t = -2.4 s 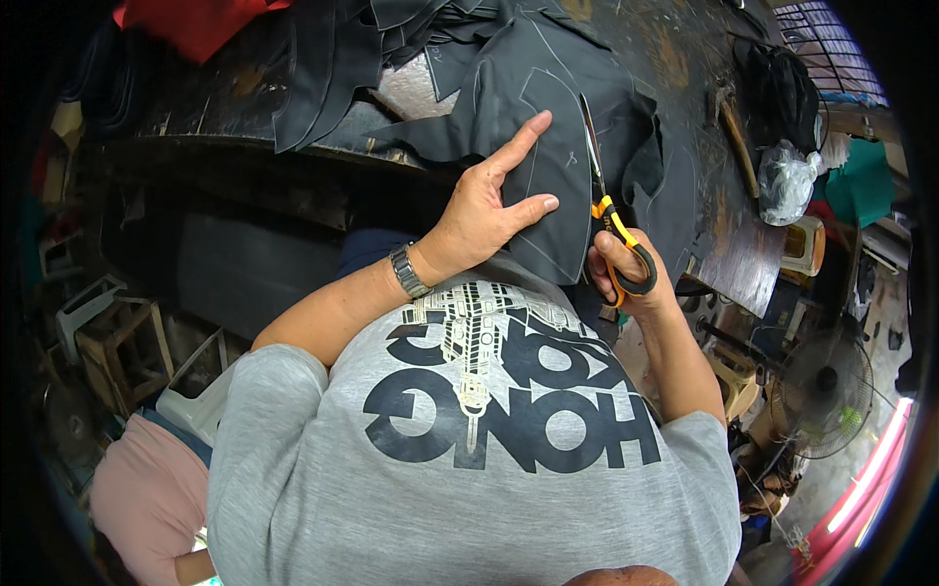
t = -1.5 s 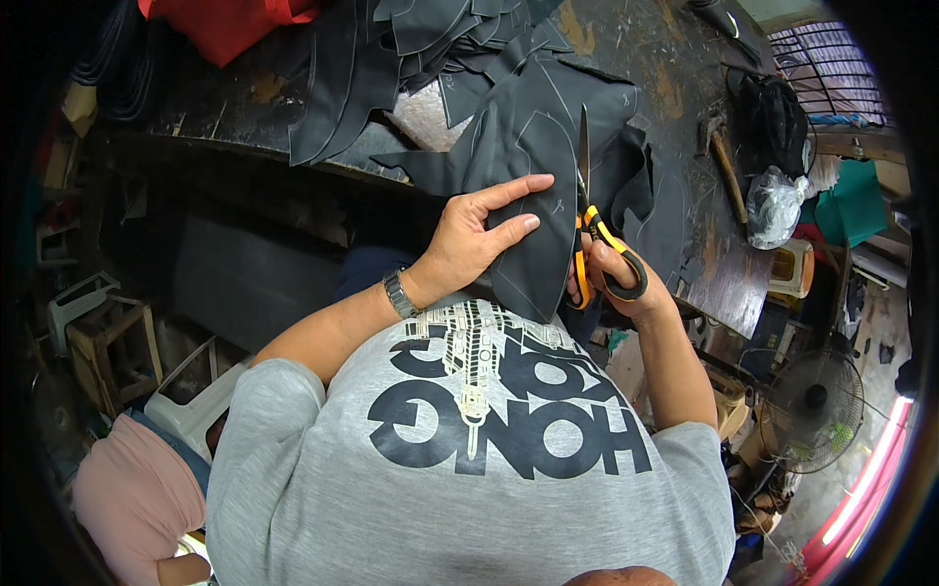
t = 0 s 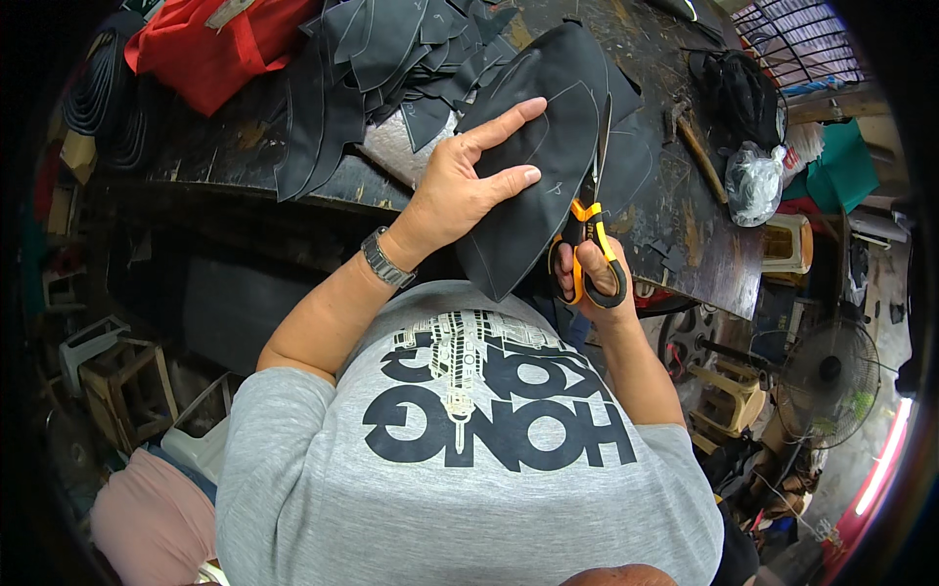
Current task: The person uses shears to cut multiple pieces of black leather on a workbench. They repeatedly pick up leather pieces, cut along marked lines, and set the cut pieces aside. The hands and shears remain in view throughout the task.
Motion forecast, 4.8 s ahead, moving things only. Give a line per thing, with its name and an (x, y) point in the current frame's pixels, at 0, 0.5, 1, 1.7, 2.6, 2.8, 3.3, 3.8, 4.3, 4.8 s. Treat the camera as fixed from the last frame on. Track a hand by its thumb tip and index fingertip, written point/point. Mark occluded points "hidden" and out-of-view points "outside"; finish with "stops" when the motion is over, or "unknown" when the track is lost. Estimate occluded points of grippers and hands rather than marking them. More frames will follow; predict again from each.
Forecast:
yellow and black shears: (588, 205) (597, 193) (602, 191) (607, 204) (613, 260) (619, 263) (585, 259) stops
black leather sheet: (555, 146) (555, 151) (537, 154) (529, 151) (543, 167) (542, 169) (577, 149) (553, 122) (543, 126) (540, 128)
left hand: (536, 177)/(542, 106) (537, 185)/(544, 114) (519, 183)/(542, 113) (510, 174)/(540, 112) (514, 189)/(565, 104) (514, 191)/(567, 103) (550, 161)/(578, 90) (591, 175)/(595, 140) (587, 190)/(590, 138) (589, 194)/(591, 137)
right hand: (584, 245)/(565, 262) (595, 229)/(561, 234) (606, 238)/(579, 244) (608, 249)/(599, 260) (630, 306)/(605, 306) (633, 305)/(609, 311) (593, 280)/(572, 310) (581, 292)/(565, 304) (568, 297)/(563, 291) (569, 298)/(560, 292)

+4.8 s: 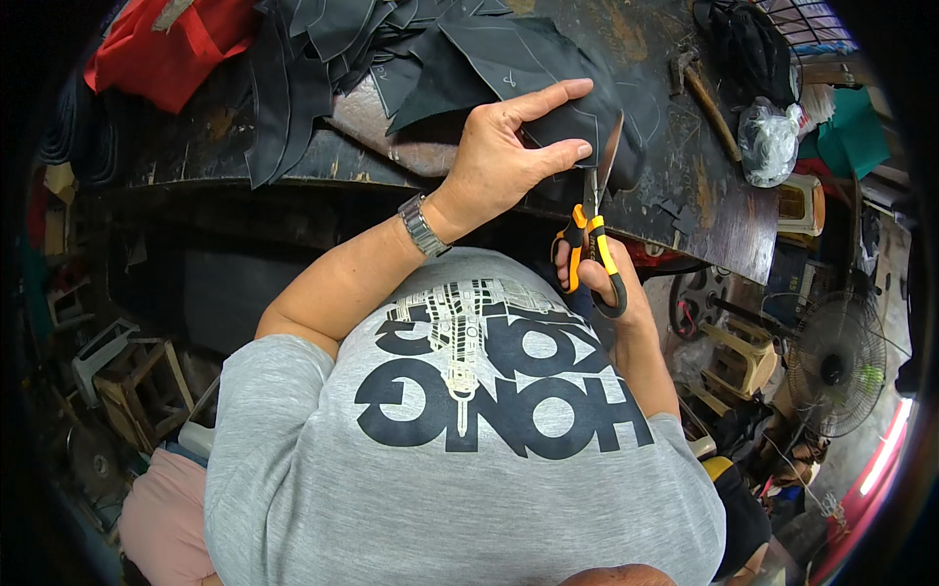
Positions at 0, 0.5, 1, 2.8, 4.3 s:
yellow and black shears: (590, 214) (586, 217) (584, 217) (575, 211) (553, 224)
black leather sheet: (528, 81) (525, 78) (525, 77) (524, 113) (525, 107)
left hand: (589, 151)/(588, 88) (578, 152)/(580, 87) (575, 147)/(579, 83) (526, 163)/(554, 85) (549, 177)/(535, 73)
right hand: (572, 267)/(563, 257) (559, 258)/(562, 260) (555, 259)/(562, 266) (593, 275)/(578, 260) (562, 267)/(546, 285)

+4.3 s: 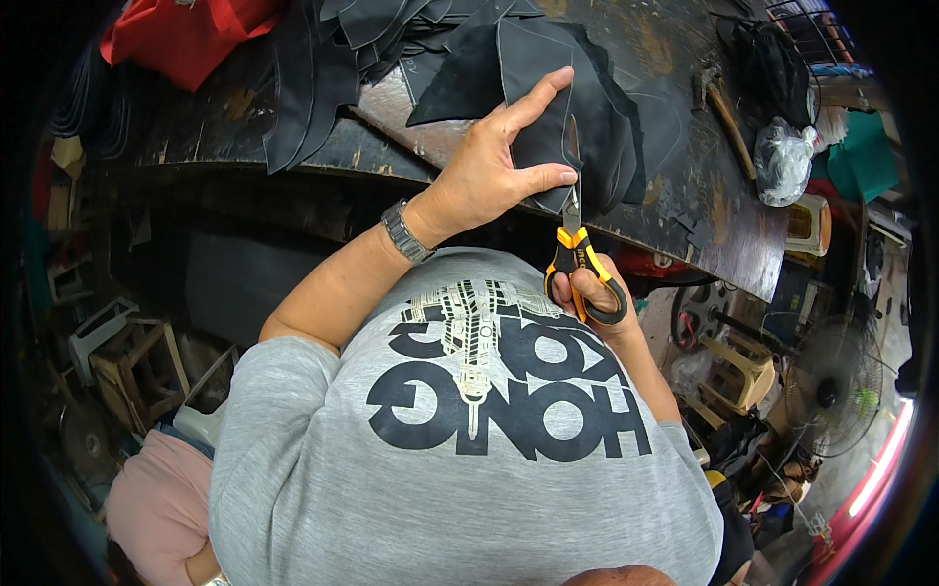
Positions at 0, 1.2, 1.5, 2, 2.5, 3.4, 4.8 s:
yellow and black shears: (572, 230) (569, 225) (587, 225) (583, 231) (585, 202) (578, 192) (579, 213)
black leather sheet: (555, 111) (552, 109) (557, 104) (553, 103) (554, 108) (552, 88) (546, 101)
left hand: (574, 183)/(567, 79) (556, 146)/(561, 79) (566, 154)/(562, 59) (563, 154)/(557, 57) (561, 164)/(557, 64) (536, 123)/(547, 92) (514, 154)/(538, 97)
right hand: (580, 274)/(560, 290) (548, 262)/(548, 270) (570, 241)/(556, 253) (549, 242)/(551, 258) (550, 221)/(552, 239) (561, 240)/(554, 247) (562, 266)/(570, 267)

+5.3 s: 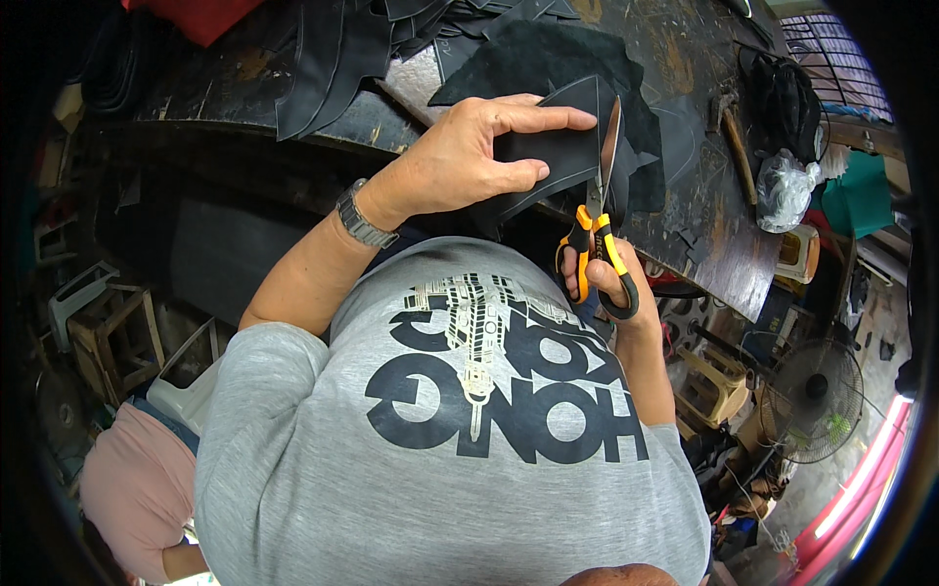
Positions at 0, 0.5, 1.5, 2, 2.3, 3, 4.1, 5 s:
yellow and black shears: (594, 212) (592, 214) (587, 213) (596, 201) (591, 206) (710, 212) (717, 219) (717, 218)
black leather sheet: (569, 97) (567, 95) (567, 95) (569, 96) (574, 87) (560, 105) (585, 113) (641, 66)
black leather pattern piece: hidden hidden hidden hidden (546, 167) outside hidden hidden
right hand: (582, 268)/(566, 260) (573, 262)/(573, 265) (564, 254)/(567, 265) (567, 240)/(572, 250) (567, 246)/(577, 261) (679, 201)/(680, 209) stops

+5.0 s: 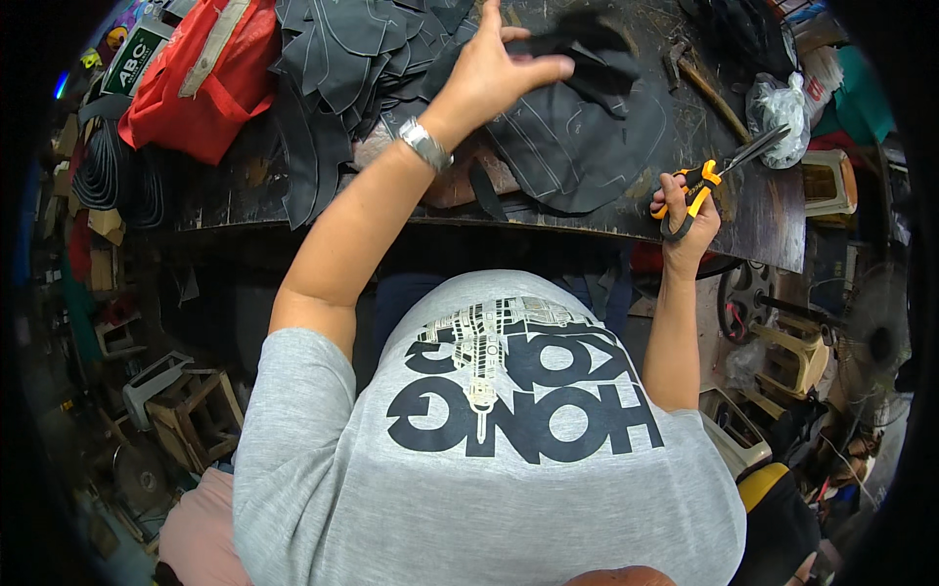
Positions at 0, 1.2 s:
left hand: (560, 50)/outside (569, 67)/(536, 33)

